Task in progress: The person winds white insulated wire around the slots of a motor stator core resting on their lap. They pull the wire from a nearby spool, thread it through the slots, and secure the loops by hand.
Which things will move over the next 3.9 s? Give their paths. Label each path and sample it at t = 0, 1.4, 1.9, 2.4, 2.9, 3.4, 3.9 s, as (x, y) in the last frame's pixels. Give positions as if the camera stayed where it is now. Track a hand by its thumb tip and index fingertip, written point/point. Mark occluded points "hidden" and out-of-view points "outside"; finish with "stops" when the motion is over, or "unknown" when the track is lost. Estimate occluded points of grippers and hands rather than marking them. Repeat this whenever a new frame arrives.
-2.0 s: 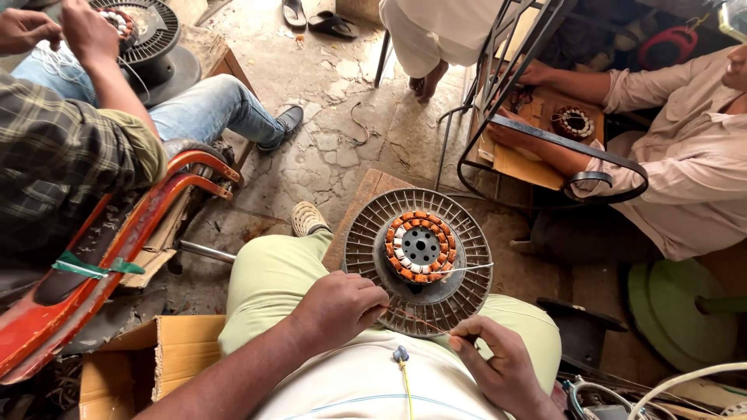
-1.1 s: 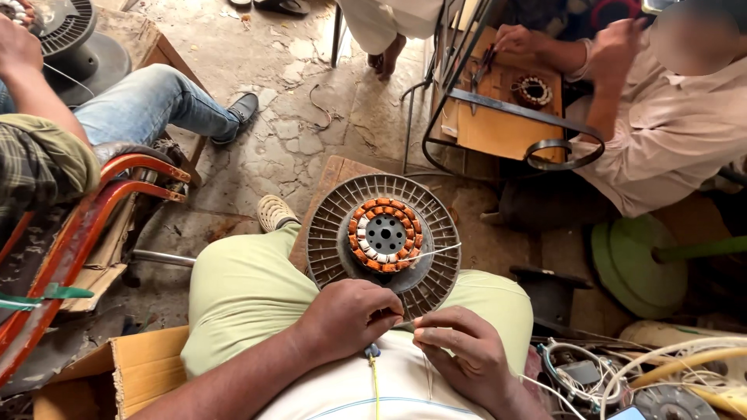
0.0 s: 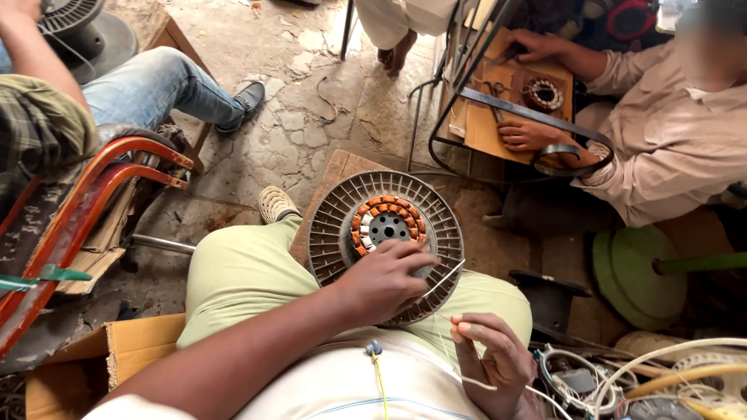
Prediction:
white insulated wire: (444, 281) (429, 297) (431, 297) (424, 299) stops
left hand: (418, 299)/(417, 295) (380, 318)/(379, 310) (379, 318)/(375, 310) (371, 312)/(368, 309) stops
right hand: (452, 331)/(464, 323) (413, 233)/(413, 225) (400, 227)/(401, 220) (391, 229)/(389, 220) (398, 230)/(398, 224) (393, 232)/(396, 226) (391, 238)/(393, 231)

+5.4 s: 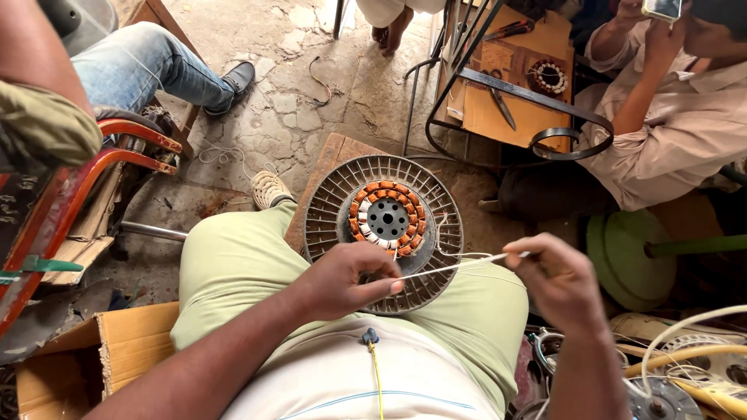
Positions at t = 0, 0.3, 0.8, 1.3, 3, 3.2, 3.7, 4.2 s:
white insulated wire: (455, 265) (480, 201) (400, 214) (395, 206) (450, 289) (442, 286) (436, 286) (435, 257)
left hand: (400, 287)/(394, 283) (438, 232)/(435, 229) (400, 176)/(388, 168) (372, 270)/(370, 252) (70, 243)/(77, 229) (169, 235)/(175, 222) (328, 215)/(331, 195) (345, 189)/(345, 170)
right hand: (511, 263)/(508, 251) (526, 176)/(533, 166) (417, 272)/(424, 247) (413, 264)/(416, 255) (638, 274)/(639, 273) (632, 280)/(624, 275) (556, 280)/(547, 277) (507, 312)/(502, 286)

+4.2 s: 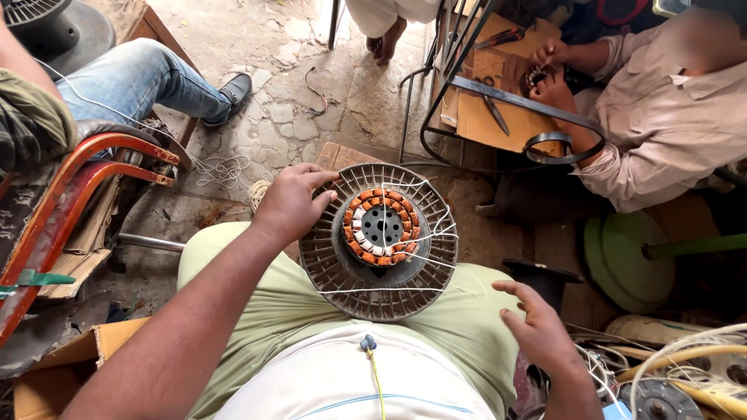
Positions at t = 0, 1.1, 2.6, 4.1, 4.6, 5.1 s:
white insulated wire: (430, 259) (392, 264) (389, 266) (434, 276) (431, 277) (438, 281)
left hand: (335, 193)/(336, 174) (402, 317)/(424, 300) (394, 322)/(398, 315) (372, 255)/(388, 243) (378, 250)/(385, 248) (392, 244)/(391, 239)
right hand: (502, 312)/(497, 287) (449, 334)/(445, 323) (428, 336)/(419, 326) (475, 307)/(463, 303) (466, 304)/(453, 300) (486, 302)/(476, 301)

